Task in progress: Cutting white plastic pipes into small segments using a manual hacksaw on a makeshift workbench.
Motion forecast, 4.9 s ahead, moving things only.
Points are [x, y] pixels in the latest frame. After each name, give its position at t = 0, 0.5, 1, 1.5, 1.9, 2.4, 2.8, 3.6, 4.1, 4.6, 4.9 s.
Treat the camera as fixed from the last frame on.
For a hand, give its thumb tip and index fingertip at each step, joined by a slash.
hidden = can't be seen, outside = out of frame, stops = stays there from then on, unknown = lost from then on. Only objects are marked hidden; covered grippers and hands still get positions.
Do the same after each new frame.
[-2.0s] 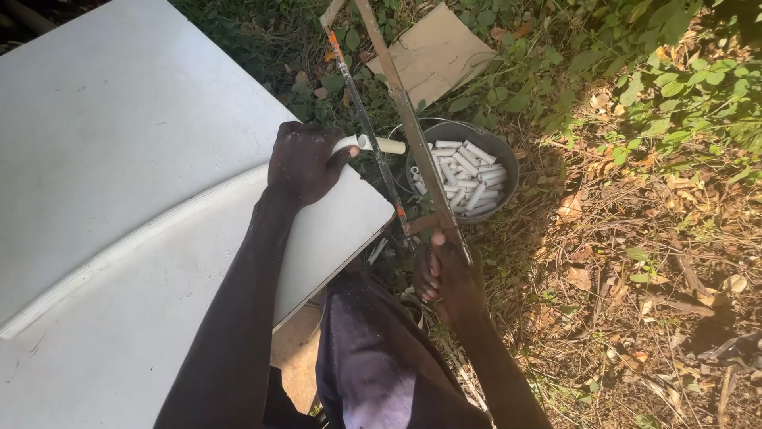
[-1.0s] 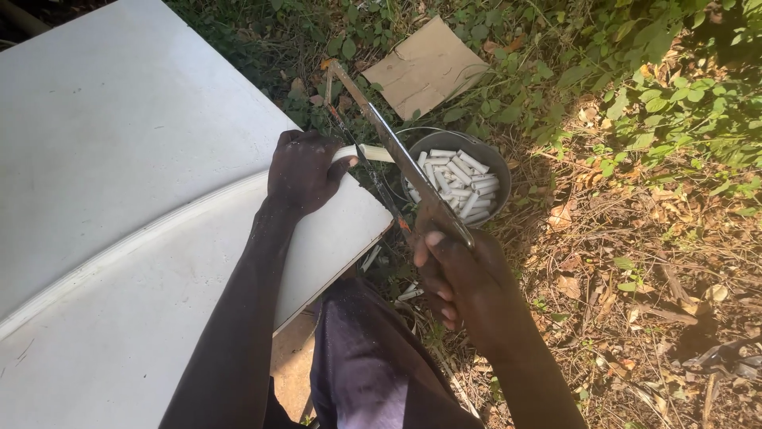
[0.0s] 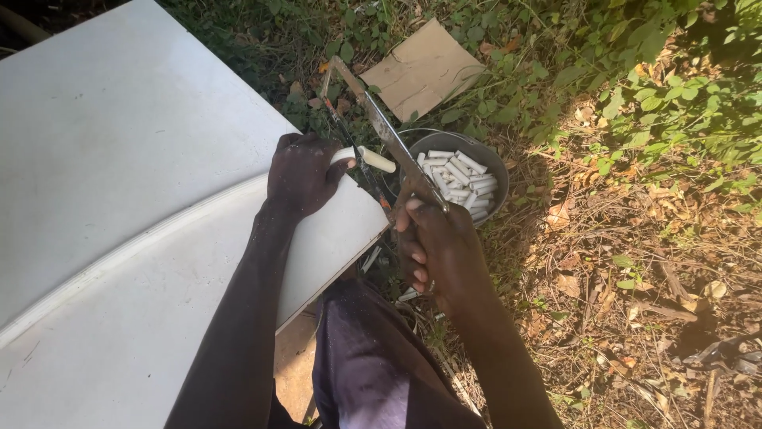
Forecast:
metal hacksaw: [383, 155] [375, 156] [339, 167] [258, 167] [268, 158] [268, 158] [268, 158] [268, 158] [280, 156] [353, 165] [421, 160]
long white plastic pipe: [173, 222] [168, 229] [78, 259] [64, 302] [75, 276] [93, 222] [84, 229] [124, 220] [82, 235] [116, 239] [213, 233]
short white pipe segment: [377, 160] [376, 165] [285, 90] [278, 125] [294, 138] [305, 146] [445, 216] [437, 207] hidden hidden hidden
left hand: [350, 162]/[339, 151] [349, 163]/[339, 155] [229, 86]/[225, 92] [251, 150]/[241, 142] [280, 160]/[262, 157] [298, 174]/[276, 190] [309, 187]/[289, 185] [281, 196]/[290, 184] [272, 189]/[281, 163] [269, 180]/[268, 162] [344, 167]/[342, 151]
right hand: [413, 206]/[398, 225] [411, 207]/[394, 230] [341, 234]/[375, 259] [269, 240]/[304, 227] [311, 142]/[309, 139] [330, 103]/[308, 123] [455, 200]/[449, 197] [444, 194]/[434, 193] [330, 247]/[331, 212] [380, 182]/[380, 188] [450, 194]/[451, 195]

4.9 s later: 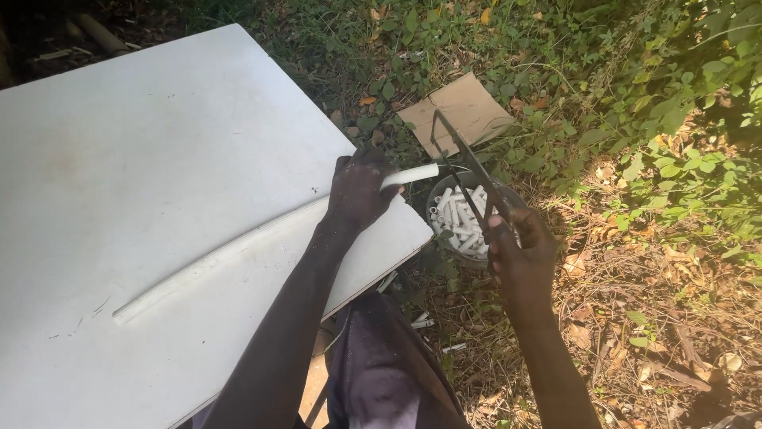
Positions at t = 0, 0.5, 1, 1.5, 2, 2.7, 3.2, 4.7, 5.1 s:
metal hacksaw: [474, 185] [458, 166] [422, 176] [420, 173] [413, 175] [437, 202] [427, 190] [421, 165] [430, 188]
long white plastic pipe: [272, 226] [286, 220] [287, 220] [288, 216] [287, 217] [287, 214] [288, 215] [293, 204] [293, 204]
left hand: [395, 185]/[395, 172] [404, 180]/[399, 169] [401, 181]/[392, 176] [402, 176]/[391, 175] [399, 178]/[389, 177] [398, 174]/[387, 172] [396, 176]/[385, 180] [396, 169]/[385, 171] [398, 168]/[387, 172]
right hand: [494, 218]/[493, 220] [487, 257]/[474, 286] [467, 258]/[458, 289] [459, 258]/[451, 289] [455, 254]/[439, 289] [485, 299]/[484, 338] [476, 277]/[463, 315] [457, 232]/[451, 273] [476, 269]/[468, 312]

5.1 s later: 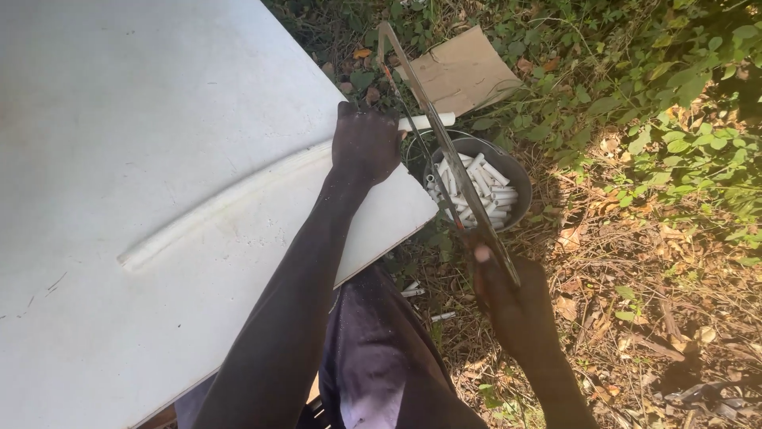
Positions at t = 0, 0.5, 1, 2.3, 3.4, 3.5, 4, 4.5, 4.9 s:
metal hacksaw: [443, 157] [446, 159] [425, 106] [473, 180] [444, 128] [448, 141] [452, 141] [444, 121] [442, 162]
left hand: [399, 131]/[386, 134] [396, 132]/[384, 134] [396, 132]/[388, 125] [410, 140]/[385, 140] [414, 143]/[391, 142] [414, 142]/[392, 141] [413, 141]/[394, 136] [413, 145]/[388, 144] [416, 130]/[387, 143]
right hand: [487, 251]/[475, 297] [493, 254]/[486, 304] [462, 189]/[455, 233] [520, 279]/[505, 325] [471, 202]/[460, 242] [476, 227]/[466, 271] [483, 220]/[473, 265] [465, 213]/[446, 254] [464, 260]/[463, 295]

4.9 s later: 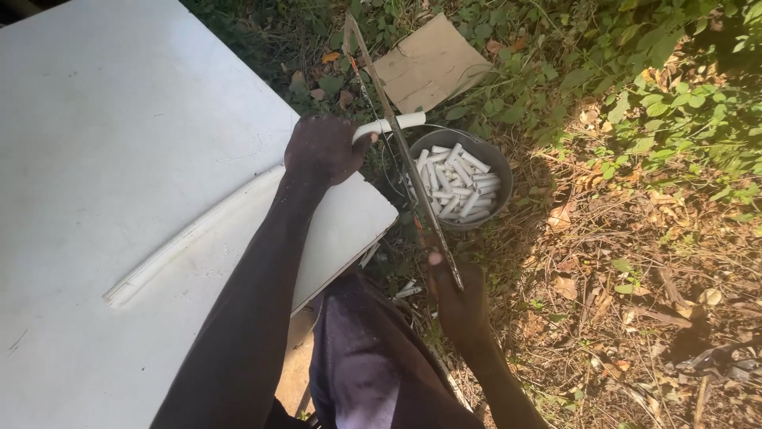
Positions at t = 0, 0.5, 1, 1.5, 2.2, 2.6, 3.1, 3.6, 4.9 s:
metal hacksaw: [399, 161] [412, 177] [417, 172] [404, 169] [393, 122] [398, 124] [420, 142] [416, 122] [446, 180]
long white plastic pipe: [238, 200] [237, 203] [240, 198] [240, 196] [242, 189] [239, 190] [237, 181] [236, 181] [230, 177]
short white pipe segment: [405, 120] [405, 121] [415, 132] [415, 133] [416, 135] [419, 143] [413, 152] [420, 147] [407, 140]
left hand: [374, 131]/[350, 147] [378, 131]/[341, 154] [383, 143]/[353, 152] [381, 144]/[355, 153] [379, 142]/[352, 149] [384, 150]/[358, 157] [378, 148]/[355, 154] stops
right hand: [433, 258]/[437, 294] [450, 269]/[444, 309] [455, 265]/[443, 298] [438, 257]/[427, 300] [422, 196]/[408, 247] [424, 203]/[413, 248] [457, 218]/[447, 259] [440, 200]/[427, 243] [504, 254]/[467, 276]

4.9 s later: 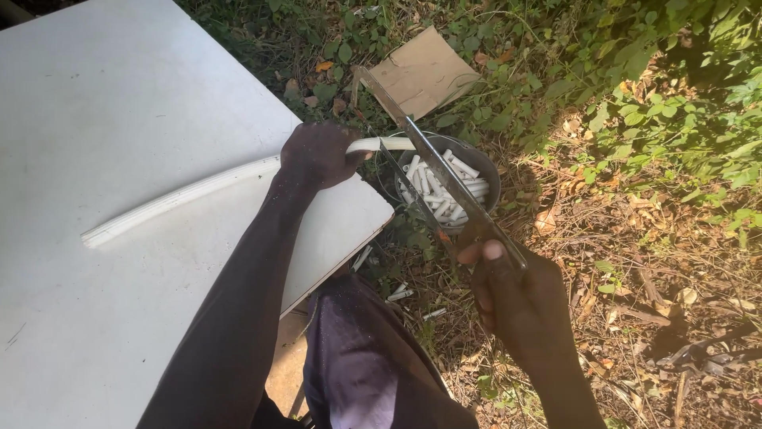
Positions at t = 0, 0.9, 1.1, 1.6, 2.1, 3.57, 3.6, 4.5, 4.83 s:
metal hacksaw: [438, 179] [414, 156] [432, 183] [417, 170] [417, 161] [238, 96] [230, 97] [218, 98] [218, 98]
long white plastic pipe: [229, 179] [229, 170] [230, 171] [232, 171] [234, 168] [13, 287] [13, 294] [1, 289] outside
short white pipe segment: [400, 144] [398, 148] [399, 148] [400, 151] [395, 155] [179, 130] [179, 133] [141, 108] [154, 119]
left hand: [371, 151]/[351, 145] [363, 155]/[355, 146] [362, 156]/[355, 145] [370, 155]/[359, 145] [368, 153]/[358, 145] [136, 140]/[122, 135] [132, 143]/[119, 139] [138, 153]/[131, 146] [135, 163]/[128, 151]
right hand: [492, 245]/[458, 269] [459, 227]/[430, 257] [482, 261]/[451, 287] [459, 241]/[435, 270] [461, 226]/[432, 256] [258, 140]/[292, 159] [246, 140]/[284, 155] [112, 50]/[118, 78] [153, 62]/[150, 88]

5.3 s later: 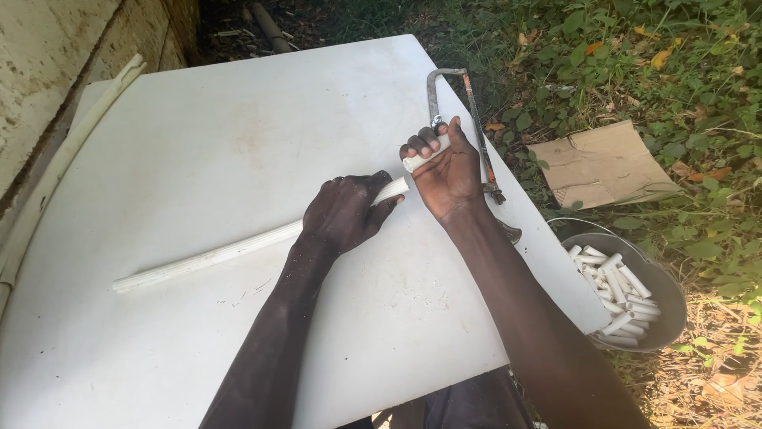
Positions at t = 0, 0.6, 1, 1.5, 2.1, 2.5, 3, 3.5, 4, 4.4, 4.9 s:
metal hacksaw: [469, 149] [469, 149] [469, 149] [469, 149] [469, 149] [461, 161] [641, 189] [722, 248] [641, 265] [634, 264] [625, 265]
long white plastic pipe: [264, 240] [255, 248] [280, 247] [360, 217] [277, 248] [276, 248] [381, 253] [449, 245] [452, 238] [456, 233] [455, 232]
short white pipe segment: [426, 153] [488, 146] [606, 351] hidden hidden hidden hidden hidden hidden hidden hidden
left hand: [394, 199]/[388, 182] [402, 212]/[390, 202] [392, 220]/[383, 208] [382, 222]/[373, 209] [394, 218]/[397, 200] [383, 231]/[389, 212] [478, 250]/[483, 236] [549, 241]/[550, 229] [560, 235]/[538, 228] stops
right hand: [454, 116]/[441, 130] [504, 146]/[502, 127] [602, 337]/[597, 342] [656, 333]/[639, 321] [615, 279]/[617, 259] [463, 240]/[469, 232] [703, 229]/[682, 237] [730, 365]/[687, 387] [675, 376]/[634, 356] [657, 373]/[622, 383] [647, 375]/[614, 387]

